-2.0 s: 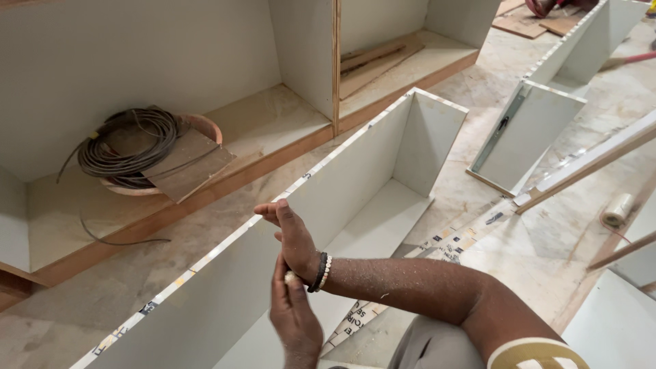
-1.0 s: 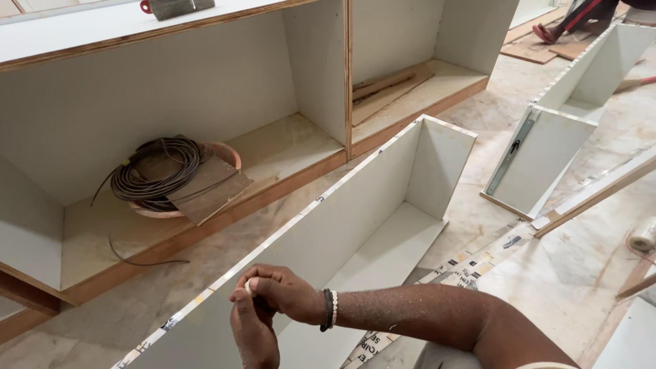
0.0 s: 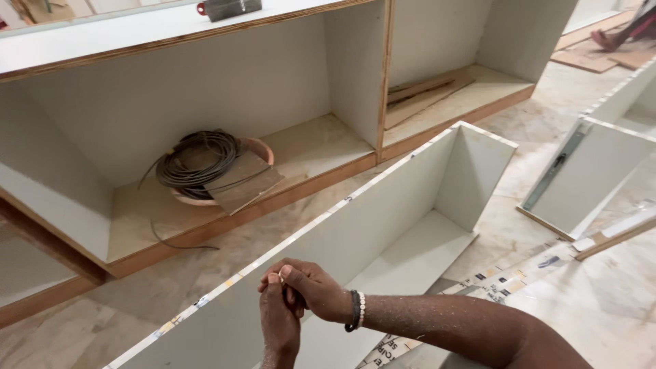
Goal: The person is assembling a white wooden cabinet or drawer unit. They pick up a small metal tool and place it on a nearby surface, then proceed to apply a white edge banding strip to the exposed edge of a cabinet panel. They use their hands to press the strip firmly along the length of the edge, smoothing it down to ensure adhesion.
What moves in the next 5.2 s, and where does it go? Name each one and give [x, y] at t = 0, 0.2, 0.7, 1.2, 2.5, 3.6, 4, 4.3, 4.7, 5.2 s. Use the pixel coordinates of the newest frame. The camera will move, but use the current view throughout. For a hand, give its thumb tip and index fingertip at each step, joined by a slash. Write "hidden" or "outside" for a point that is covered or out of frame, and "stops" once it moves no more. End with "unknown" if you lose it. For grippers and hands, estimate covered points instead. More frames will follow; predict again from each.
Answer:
crumpled wad of masking tape: [281, 277] [287, 274] [284, 271] [283, 271] [312, 233] [314, 233] [315, 233] [319, 233] [319, 236] [314, 237]
left hand: [270, 275]/[290, 292] [281, 278]/[305, 285] [280, 278]/[292, 288] [275, 275]/[302, 283] [267, 253]/[245, 253] [268, 290]/[247, 304] [267, 278]/[256, 296] [273, 282]/[263, 289] [281, 279]/[265, 290] [267, 271]/[264, 288]
right hand: [288, 265]/[269, 280] [292, 261]/[279, 286] [294, 270]/[270, 273] [291, 263]/[276, 283] [311, 233]/[306, 237] [312, 231]/[316, 232] [312, 233]/[316, 232] [315, 234]/[319, 233] [316, 236]/[318, 237] [311, 239]/[314, 237]

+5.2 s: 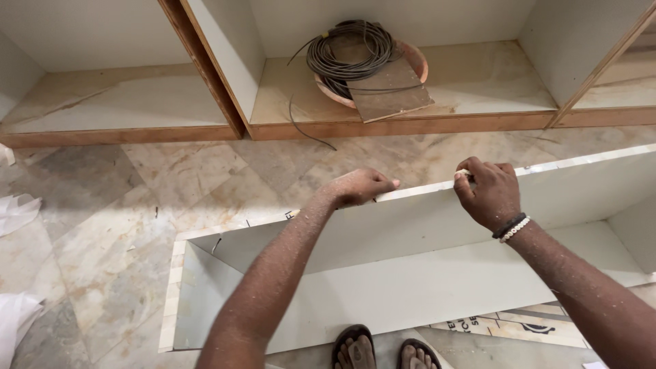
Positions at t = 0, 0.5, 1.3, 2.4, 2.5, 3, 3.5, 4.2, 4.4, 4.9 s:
crumpled wad of masking tape: [462, 174] [489, 172] [467, 169] [464, 170] [466, 172] [465, 168] [467, 166] [465, 168] [466, 169] [477, 171]
left hand: [397, 184]/[383, 198] [390, 203]/[373, 204] [356, 209]/[339, 204] [353, 210]/[347, 206] [356, 210]/[349, 205] [357, 201]/[338, 204] [352, 183]/[339, 193] [347, 178]/[338, 181] [367, 200]/[357, 191] [397, 223]/[379, 219]
right hand: [459, 174]/[461, 173] [485, 173]/[485, 170] [467, 172]/[467, 171] [464, 173]/[465, 172] [466, 172]/[466, 172] [466, 171]/[466, 171] [466, 169]/[467, 168] [466, 170]/[467, 170] [468, 171]/[469, 168] [481, 170]/[478, 168]

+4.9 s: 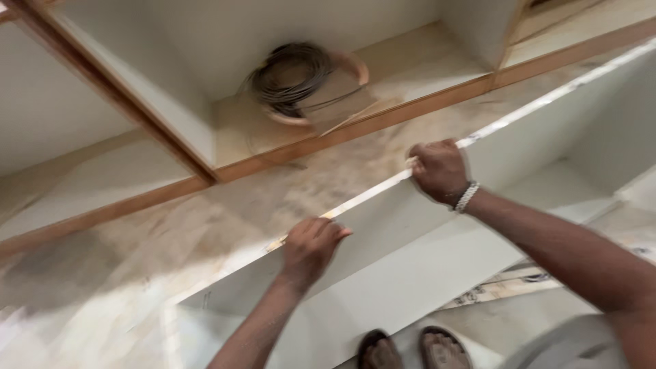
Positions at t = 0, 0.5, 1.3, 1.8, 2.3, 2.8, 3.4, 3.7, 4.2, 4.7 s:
crumpled wad of masking tape: [411, 162] [419, 160] [358, 187] hidden hidden hidden hidden hidden hidden hidden
left hand: [353, 234]/[336, 235] [429, 324]/[428, 318] [361, 198]/[340, 190] [377, 222]/[357, 215] [373, 216]/[350, 213] [373, 213]/[350, 213] [373, 212]/[349, 211] [374, 212]/[348, 214] [372, 214]/[345, 221] [370, 216]/[349, 216]
right hand: [414, 160]/[411, 160] [419, 161]/[416, 158] [356, 190]/[357, 189] [361, 168]/[374, 173] [360, 162]/[370, 168] stops

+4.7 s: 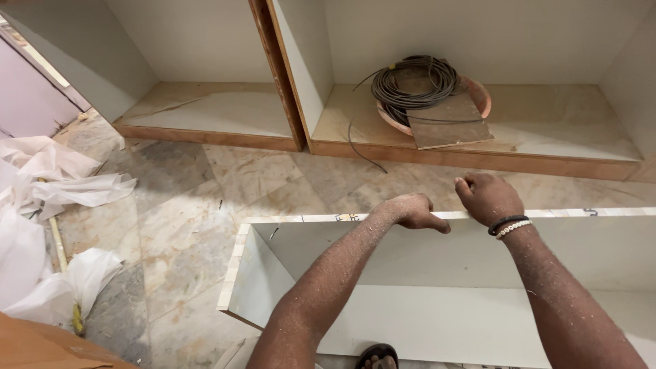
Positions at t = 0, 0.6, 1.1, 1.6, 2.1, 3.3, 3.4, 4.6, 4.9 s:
crumpled wad of masking tape: hidden hidden hidden [475, 187] hidden hidden hidden [489, 174] [503, 288]
strip of masking tape: hidden hidden hidden [429, 215] hidden [431, 213] [430, 214] [378, 187] [428, 201]
left hand: [445, 233]/[422, 225] [426, 213]/[420, 217] [424, 215]/[417, 220] [432, 199]/[416, 212] [437, 215]/[418, 226] [436, 215]/[429, 214] [437, 218]/[430, 214] [367, 157]/[379, 159] [431, 174]/[441, 183]
right hand: [458, 181]/[463, 190] [458, 182]/[465, 190] [458, 183]/[465, 191] [461, 183]/[468, 192] [462, 184]/[470, 193] [462, 184]/[469, 192] [461, 184]/[468, 192] [470, 165]/[470, 175] [487, 306]/[486, 298]

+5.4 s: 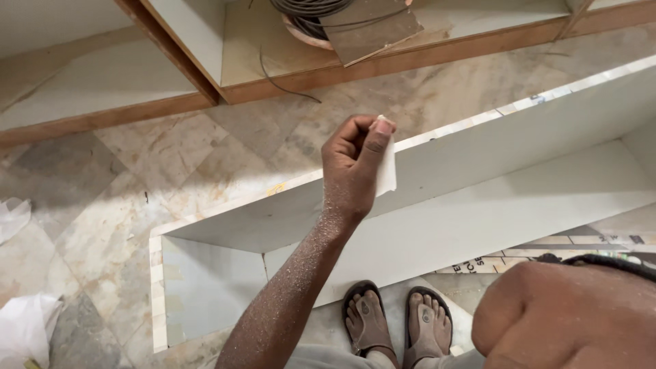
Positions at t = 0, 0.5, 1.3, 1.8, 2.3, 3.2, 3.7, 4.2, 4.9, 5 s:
crumpled wad of masking tape: [435, 169] [413, 108] [491, 62] [523, 44] [495, 61] [450, 89] [450, 89] [451, 88] [457, 78] [457, 77]
strip of masking tape: [386, 162] [381, 122] hidden hidden hidden hidden hidden hidden hidden hidden
strip of masking tape: hidden hidden hidden hidden hidden [380, 138] [382, 133] [393, 140] [388, 134] [355, 103]
left hand: [382, 124]/[389, 134] [332, 111]/[373, 89] [277, 122]/[332, 85] [429, 142]/[410, 154] [417, 140]/[394, 157] [383, 124]/[378, 138] [397, 145]/[383, 120] [399, 139]/[384, 152] [395, 125]/[385, 124] [362, 101]/[360, 105]
right hand: outside/[606, 357] [376, 153]/[367, 117] [349, 181]/[379, 167] [532, 5]/[501, 53] [437, 79]/[450, 100] [432, 89]/[446, 95] [433, 90]/[448, 96] [434, 89]/[449, 95] [437, 79]/[449, 81] [440, 77]/[453, 82]

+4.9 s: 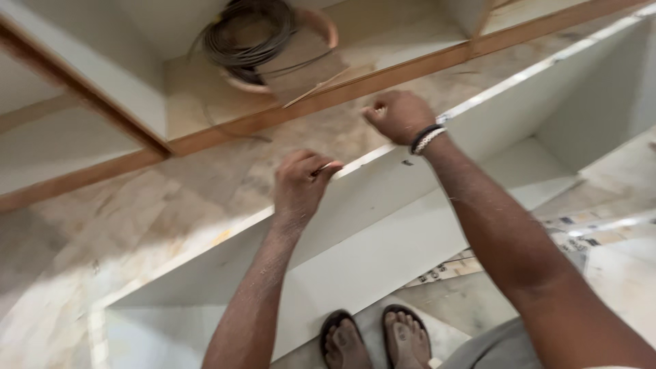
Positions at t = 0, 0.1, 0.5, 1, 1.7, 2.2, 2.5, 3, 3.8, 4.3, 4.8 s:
strip of masking tape: [326, 168] [292, 146] [309, 157] [324, 178] [350, 164] hidden hidden hidden hidden hidden hidden
strip of masking tape: hidden hidden hidden hidden hidden hidden hidden [341, 184] [340, 183] [342, 174] [246, 61]
left hand: [330, 160]/[322, 160] [297, 144]/[297, 147] [308, 148]/[309, 147] [321, 150]/[327, 158] [319, 177]/[347, 153] [379, 203]/[340, 190] [380, 205]/[341, 189] [359, 189]/[354, 186] [345, 186]/[346, 190] [340, 180]/[345, 188] [254, 81]/[270, 97]
right hand: [362, 114]/[375, 113] [365, 111]/[378, 113] [356, 118]/[364, 116] [363, 155]/[354, 169] [356, 153]/[352, 148] [387, 109]/[398, 128] [386, 113]/[399, 128] [388, 114]/[400, 127] stops

